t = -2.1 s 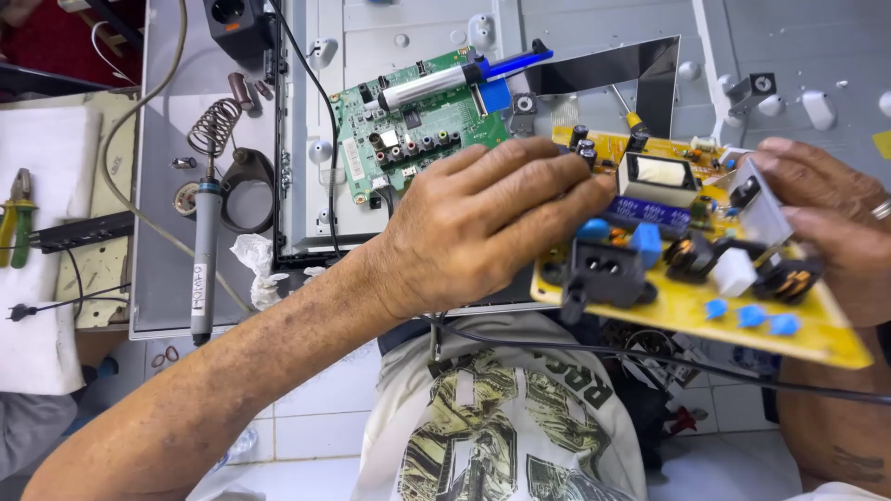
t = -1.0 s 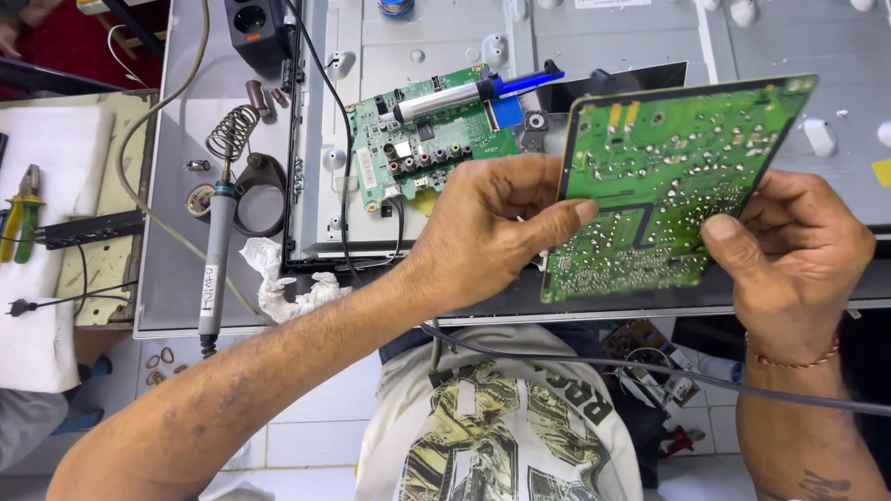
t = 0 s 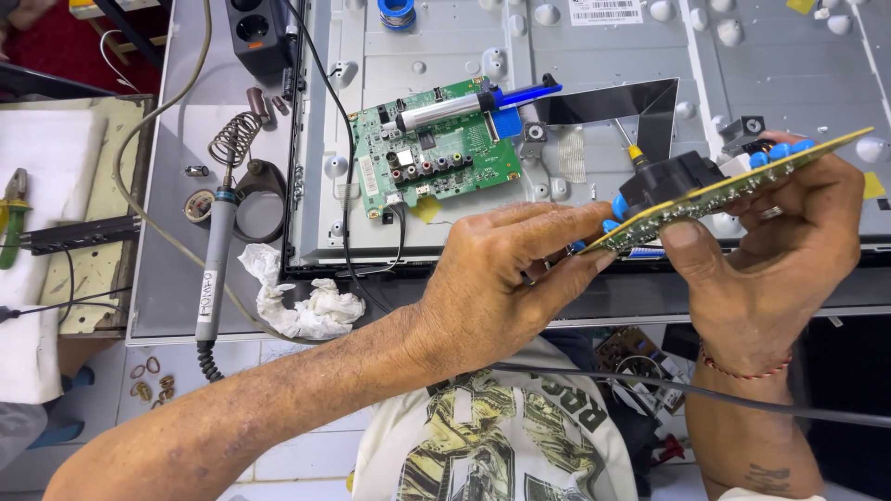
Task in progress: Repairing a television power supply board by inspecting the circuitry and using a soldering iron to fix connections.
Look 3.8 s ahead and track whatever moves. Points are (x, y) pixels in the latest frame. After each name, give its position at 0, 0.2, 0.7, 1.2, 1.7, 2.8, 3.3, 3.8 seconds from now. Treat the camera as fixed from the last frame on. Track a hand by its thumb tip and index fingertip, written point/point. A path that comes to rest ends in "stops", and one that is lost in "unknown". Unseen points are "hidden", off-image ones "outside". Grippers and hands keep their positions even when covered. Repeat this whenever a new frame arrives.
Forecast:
green and yellow power supply board: (717, 195) (710, 193) (652, 201) (652, 200) (649, 203) (670, 202) (664, 212) (648, 201)
left hand: (603, 258)/(615, 209) (607, 252)/(616, 211) (577, 198)/(587, 194) (572, 194)/(567, 188) (580, 191)/(580, 188) (585, 230)/(607, 186) (591, 232)/(598, 192) (575, 218)/(579, 219)
right hand: (674, 226)/(770, 155) (669, 222)/(767, 152) (677, 214)/(732, 159) (721, 215)/(696, 173) (686, 254)/(684, 190) (650, 237)/(784, 151) (671, 258)/(767, 159) (678, 235)/(734, 131)

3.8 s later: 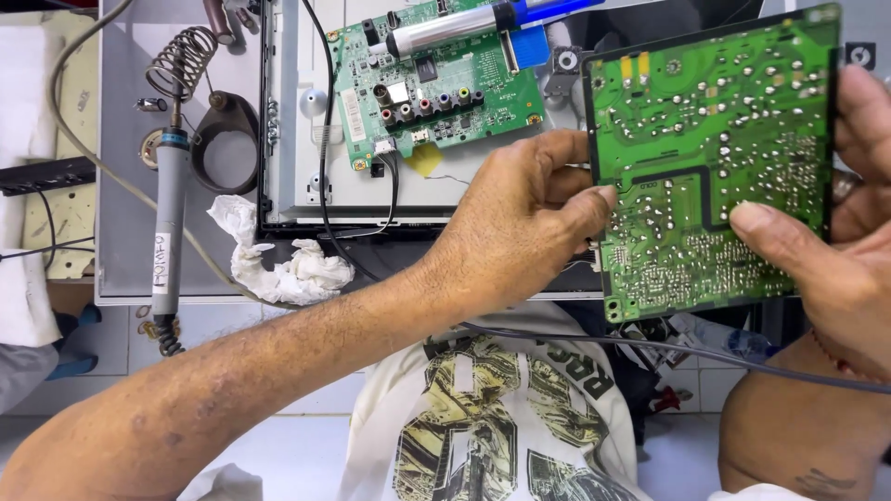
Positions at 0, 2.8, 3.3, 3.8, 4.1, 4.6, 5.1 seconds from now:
green and yellow power supply board: (713, 170) (802, 114) (710, 108) (698, 110) (694, 107) (630, 103) (622, 102)
black connector cable: (394, 195) (566, 177) (524, 169) (555, 158) (546, 159) hidden hidden
left hand: (616, 193)/(619, 192) (604, 107)/(583, 123) (468, 159)/(477, 158) (559, 169)/(538, 132) (559, 179)/(519, 164) (523, 175)/(498, 159) (536, 184)/(499, 159)
right hand: (739, 211)/(848, 71) (877, 147)/outside (758, 117)/(816, 163) (739, 124)/(809, 111) (741, 116)/(780, 126) (664, 106)/(736, 40) (649, 118)/(714, 30)

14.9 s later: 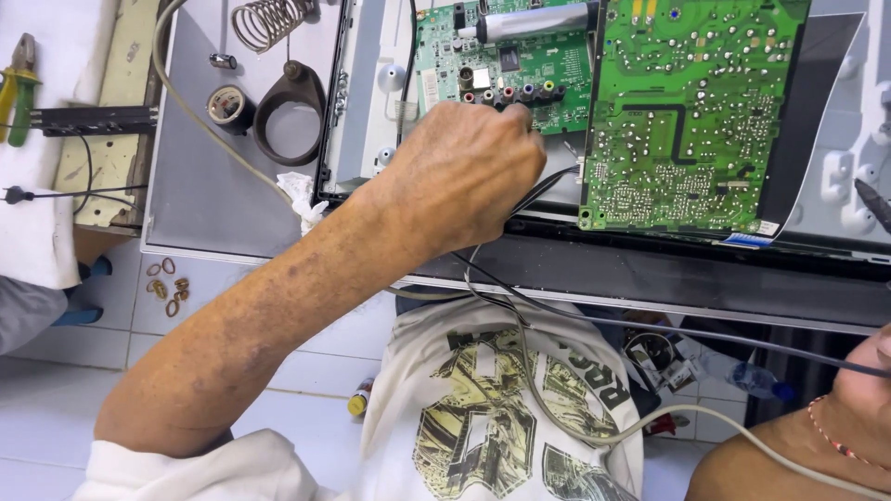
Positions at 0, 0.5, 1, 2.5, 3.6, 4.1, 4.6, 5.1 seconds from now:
grey soldering iron: hidden hidden (845, 170) (781, 172) (775, 174) (779, 173) (809, 178) (798, 180)
black connector cable: (540, 189) (561, 176) hidden hidden hidden hidden hidden hidden
left hand: (499, 176)/(499, 166) (535, 158)/(557, 146) (591, 135)/(610, 127) (587, 136)/(591, 126) (590, 137)/(593, 126) (590, 137)/(595, 122) (589, 133)/(595, 122) (600, 137)/(603, 122)

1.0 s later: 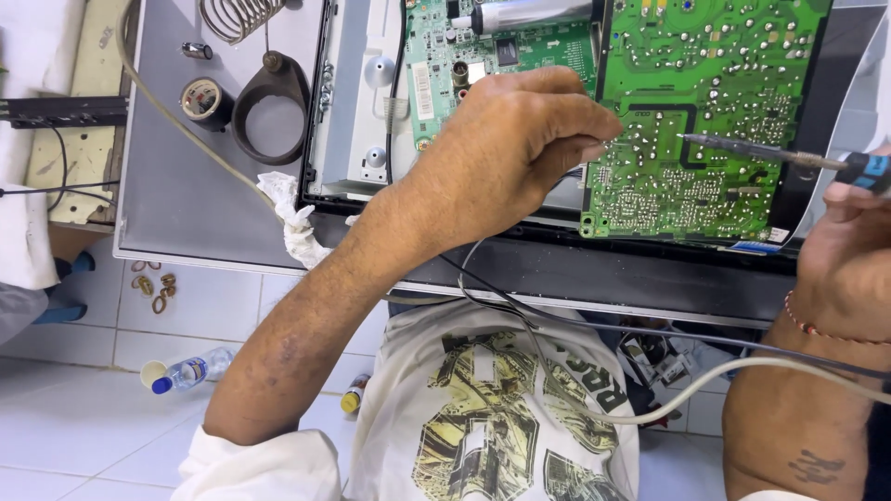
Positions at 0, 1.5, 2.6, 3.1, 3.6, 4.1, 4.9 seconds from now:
grey soldering iron: (852, 168) (792, 174) (786, 177) (791, 175) (818, 179) (808, 181) (798, 178)
left hand: (595, 139)/(615, 129) (589, 137)/(594, 127) (593, 139)/(596, 127) (593, 139)/(598, 123) (591, 135)/(599, 122) (604, 139)/(607, 122) (604, 136)/(606, 123)
right hand: outside (864, 187)/(846, 165) (865, 187)/(841, 170) (861, 189)/(844, 168) (881, 209)/(868, 171) (869, 204)/(864, 179) (870, 194)/(850, 171)

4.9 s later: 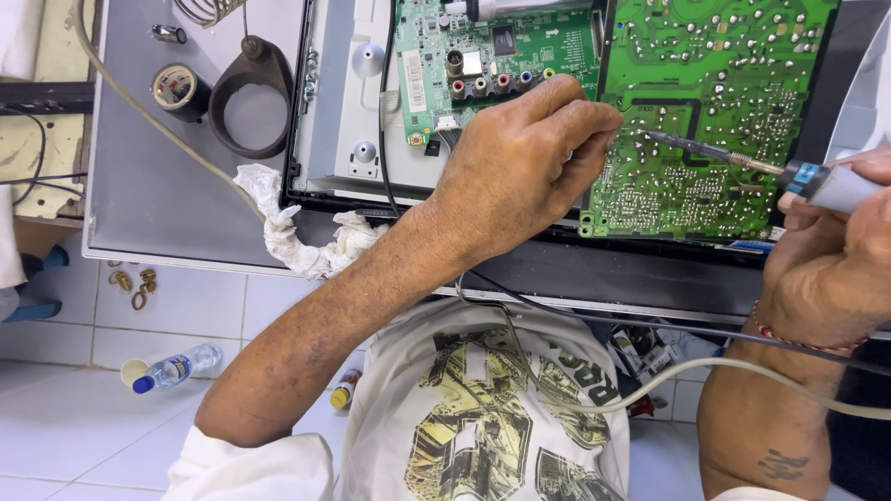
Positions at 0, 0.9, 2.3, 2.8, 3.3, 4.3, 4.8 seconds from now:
grey soldering iron: (802, 178) (796, 176) (804, 202) stops
left hand: (609, 134)/(611, 119) (609, 135)/(612, 117) (616, 155)/(615, 142) stops
right hand: (877, 196)/(854, 171) (879, 191)/(854, 172) (885, 220)/(857, 200) (873, 222)/(849, 201) (873, 214)/(851, 195) stops

